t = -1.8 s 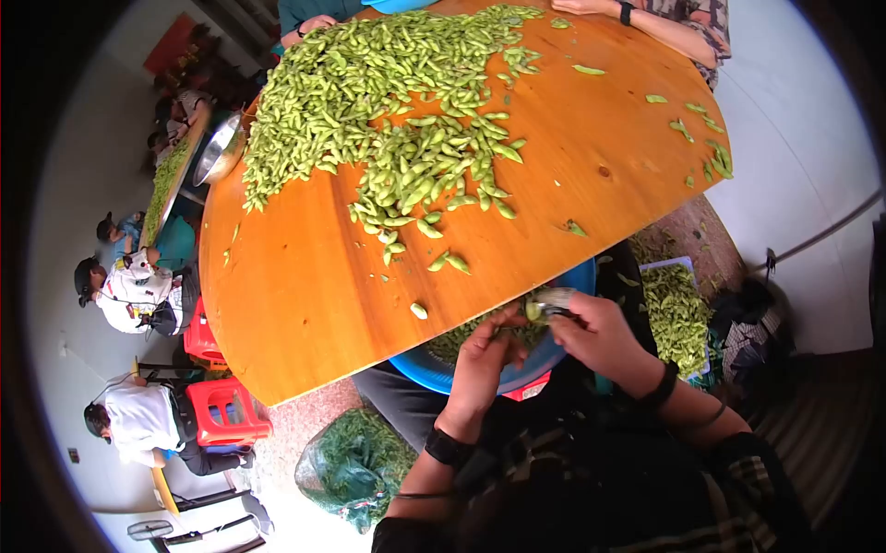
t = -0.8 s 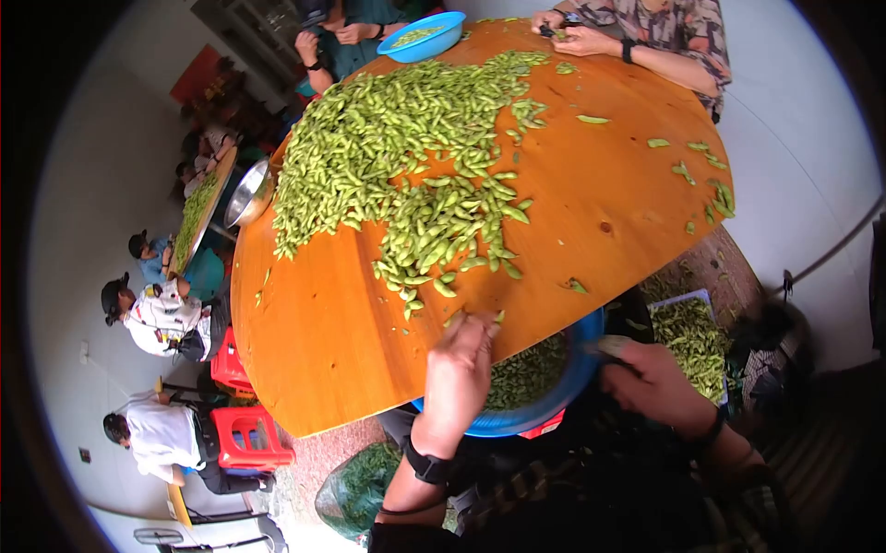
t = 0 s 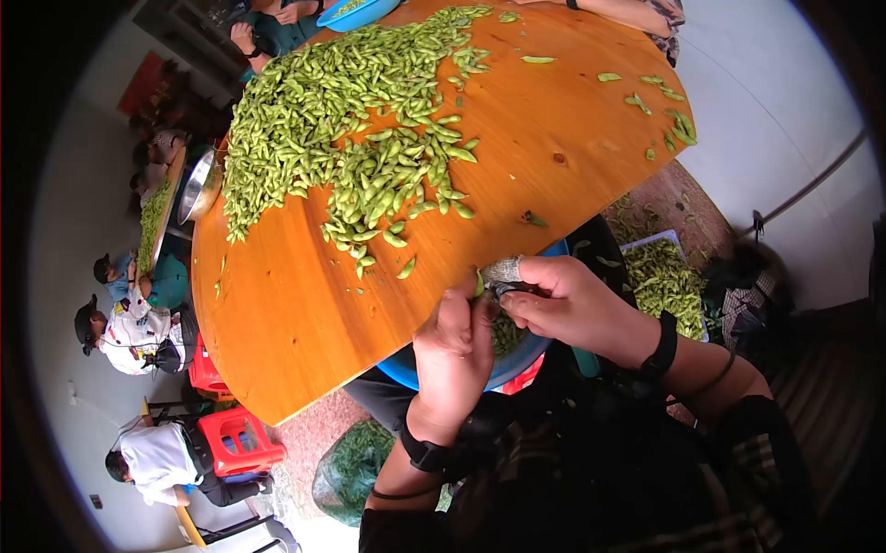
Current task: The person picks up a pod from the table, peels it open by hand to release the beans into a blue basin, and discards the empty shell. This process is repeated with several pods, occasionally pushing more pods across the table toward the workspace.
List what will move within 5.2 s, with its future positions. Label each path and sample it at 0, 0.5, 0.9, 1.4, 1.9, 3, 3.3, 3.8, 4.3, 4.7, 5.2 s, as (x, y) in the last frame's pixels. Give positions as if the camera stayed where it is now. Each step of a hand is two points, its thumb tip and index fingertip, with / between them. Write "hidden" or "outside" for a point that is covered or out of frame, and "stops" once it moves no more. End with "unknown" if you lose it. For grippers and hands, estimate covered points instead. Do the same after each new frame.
small black pod-shelling tool: (509, 288) (514, 294) (481, 326) (678, 290) (668, 305) (660, 311) (660, 312) (600, 348) (687, 325) (663, 305) (631, 289)
short green soybean pod: (479, 283) (479, 292) (465, 330) hidden hidden hidden hidden hidden hidden hidden hidden
left hand: (479, 299)/(472, 281) (465, 301)/(475, 283) (455, 327)/(452, 299) (468, 324)/(469, 317) (494, 312)/(493, 300) (450, 317)/(445, 312) (435, 319)/(432, 315) (585, 350)/(596, 352) (522, 375)/(514, 371) (498, 372)/(501, 366) (410, 228)/(416, 205)
right hand: (507, 300)/(501, 306) (513, 310)/(499, 313) (490, 329)/(462, 314) (678, 295)/(674, 287) (666, 311)/(670, 313) (658, 319)/(660, 319) (657, 321)/(658, 314) (596, 360)/(593, 342) (683, 337)/(684, 328) (665, 310)/(667, 312) (640, 294)/(636, 295)

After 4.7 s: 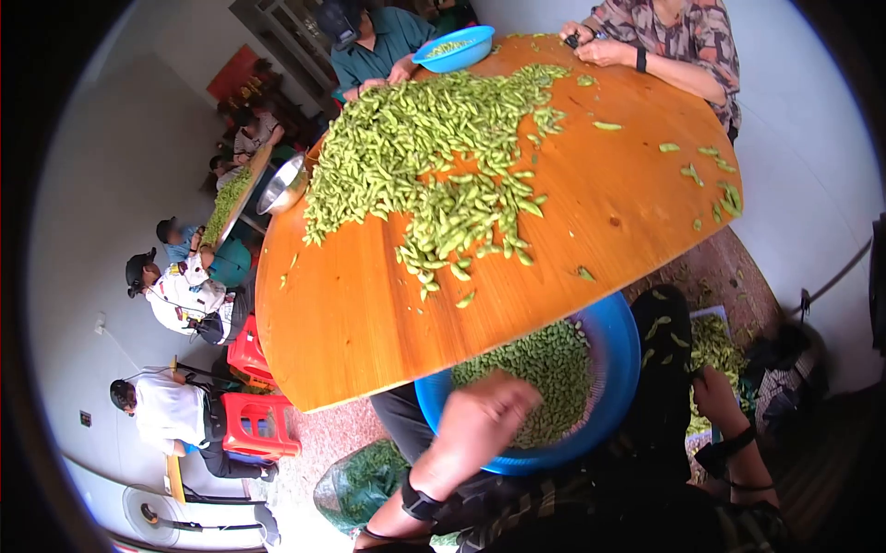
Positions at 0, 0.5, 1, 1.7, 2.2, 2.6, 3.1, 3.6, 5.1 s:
small black pod-shelling tool: (696, 375) (665, 353) (625, 364) (552, 324) (554, 344) (553, 345) (569, 349) (564, 354) (556, 358)
handful of green soybean pods: hidden hidden (459, 232) (532, 317) (532, 336) (534, 343) (537, 348) (539, 354) (532, 361)
left hand: (526, 402)/(531, 397) (476, 264)/(484, 245) (484, 251)/(477, 246) (530, 339)/(525, 307) (540, 351)/(533, 341) (538, 359)/(535, 342) (531, 356)/(539, 338) (539, 378)/(532, 331) (537, 368)/(541, 345)
right hand: (697, 380)/(699, 383) (673, 359)/(669, 360) (625, 371)/(613, 358) (558, 333)/(562, 354) (553, 351)/(552, 362) (558, 352)/(551, 361) (566, 356)/(556, 358) (546, 368)/(562, 370) (541, 371)/(549, 369)

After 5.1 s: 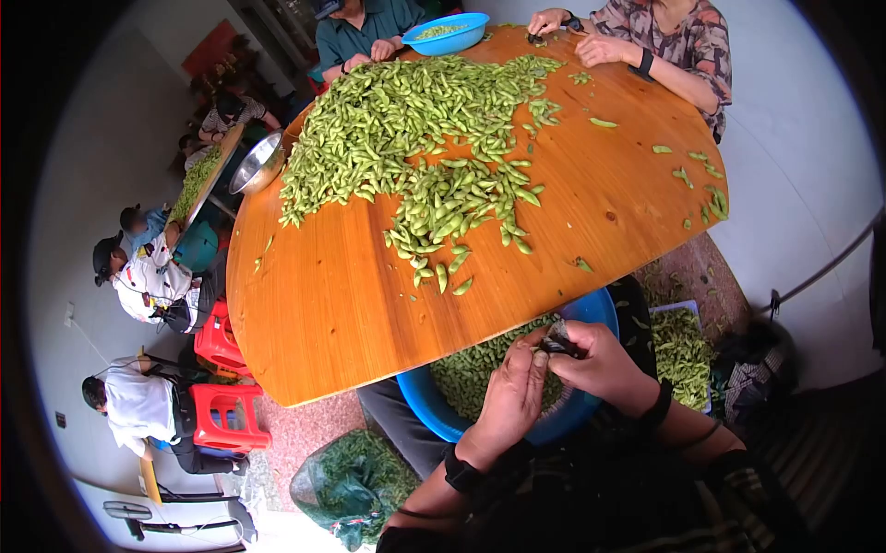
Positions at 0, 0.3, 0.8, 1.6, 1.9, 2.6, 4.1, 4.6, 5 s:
small black pod-shelling tool: (559, 347) (553, 341) (552, 337) (561, 346) (568, 345) (563, 344) (556, 366) (565, 353) (564, 363)
handful of green soybean pods: (536, 350) (534, 351) (532, 344) (543, 368) (542, 354) (540, 356) (535, 362) (537, 360) (533, 372)
left hand: (541, 356)/(545, 334) (526, 343)/(538, 337) (530, 362)/(518, 313) (534, 353)/(547, 335) (542, 365)/(557, 366) (527, 365)/(531, 361) (534, 367)/(542, 369) (521, 364)/(523, 363) (534, 374)/(532, 367)
right hand: (545, 360)/(553, 357) (537, 353)/(546, 352) (537, 351)/(555, 356) (546, 359)/(553, 359) (548, 355)/(561, 358) (544, 358)/(555, 362) (543, 374)/(563, 370) (546, 362)/(564, 366) (548, 375)/(569, 374)

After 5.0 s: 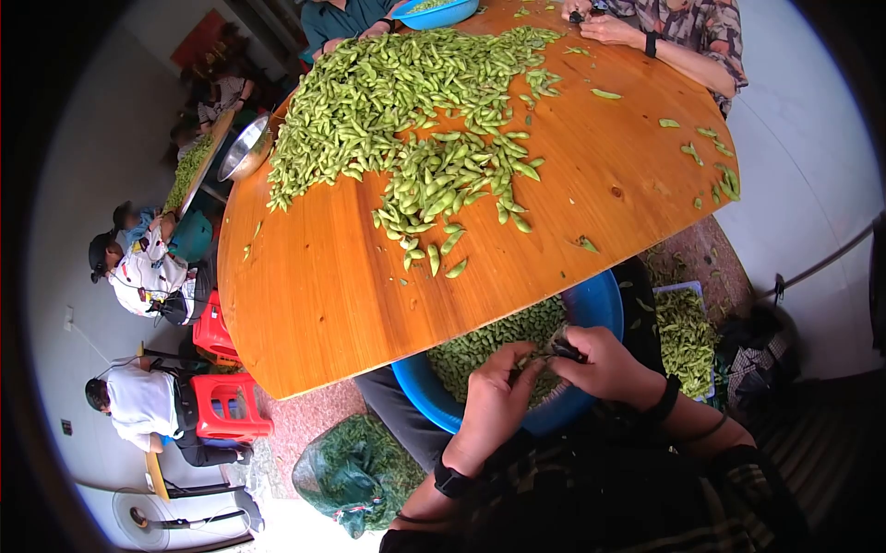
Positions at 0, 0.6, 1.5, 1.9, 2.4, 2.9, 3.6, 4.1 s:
small black pod-shelling tool: (566, 351) (558, 354) (554, 344) (552, 332) (566, 311) (566, 324) (557, 346) (682, 332)
handful of green soybean pods: (533, 361) (535, 365) (534, 340) (534, 338) (544, 325) (554, 315) hidden hidden
left hand: (534, 363)/(532, 356) (524, 359)/(534, 367) (528, 336)/(529, 344) (527, 337)/(534, 347) (532, 322)/(545, 318) (547, 321)/(553, 305) (544, 345)/(549, 346) (534, 361)/(533, 355)
right hand: (549, 365)/(572, 364) (541, 370)/(557, 374) (540, 351)/(558, 346) (538, 344)/(557, 341) (552, 324)/(557, 328) (561, 332)/(569, 323) (556, 351)/(567, 345) (671, 337)/(687, 337)

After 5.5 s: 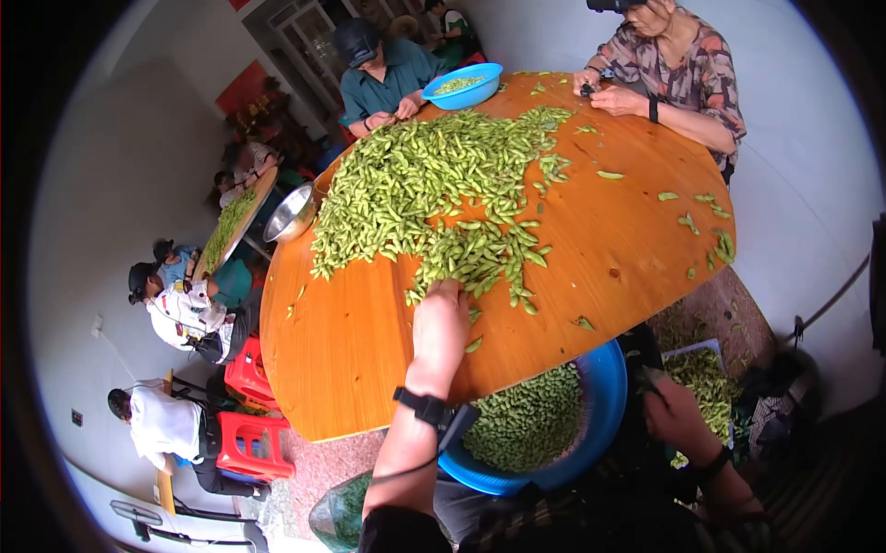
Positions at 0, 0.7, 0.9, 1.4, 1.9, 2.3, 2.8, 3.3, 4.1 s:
small black pod-shelling tool: (651, 387) (565, 396) (563, 404) (560, 406) (567, 408) (665, 381) (639, 393) (609, 406) (565, 395)
green soybean pod: hidden (543, 389) (543, 398) (539, 406) (546, 403) (647, 378) hidden hidden hidden
green soybean pod: (455, 335) (455, 335) (455, 335) (455, 335) (455, 335) (455, 335) hidden hidden (540, 390)
left hand: (461, 301)/(459, 292) (547, 400)/(546, 367) (543, 408)/(541, 387) (540, 414)/(542, 400) (533, 403)/(539, 397) (522, 411)/(523, 400) (457, 334)/(455, 330) (463, 333)/(453, 328) (541, 399)/(543, 369)
right hand: (648, 397)/(639, 380) (563, 405)/(569, 421) (561, 412)/(564, 423) (558, 417)/(553, 421) (560, 417)/(554, 415) (664, 388)/(657, 376) (639, 399)/(642, 395) (608, 416)/(613, 414) (561, 403)/(564, 416)

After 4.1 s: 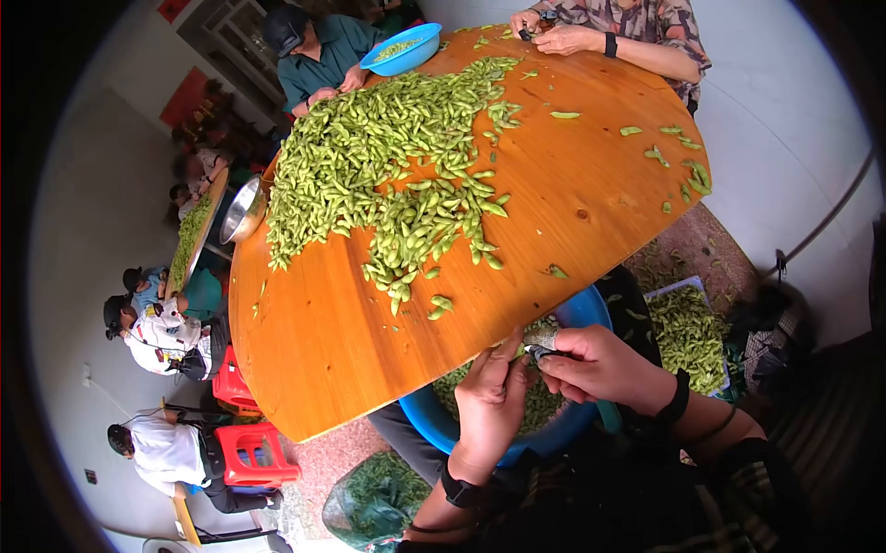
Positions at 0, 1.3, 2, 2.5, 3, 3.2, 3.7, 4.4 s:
small black pod-shelling tool: (545, 354) (545, 359) (550, 366) (547, 371) (581, 355) (563, 372) (568, 361) (647, 326)
green soybean pod: (519, 351) (519, 365) (513, 377) (531, 386) (557, 366) hidden hidden hidden
left hand: (521, 361)/(518, 328) (502, 360)/(516, 344) (520, 373)/(521, 370) (523, 381)/(531, 381) (515, 381)/(524, 371) (531, 370)/(535, 354) (532, 382)/(539, 372) (430, 262)/(423, 259)
right hand: (543, 363)/(549, 378) (538, 372)/(529, 374) (536, 380)/(549, 371) (534, 387)/(556, 385) (566, 370)/(580, 364) (549, 386)/(568, 376) (566, 369)/(569, 355) (646, 337)/(634, 321)

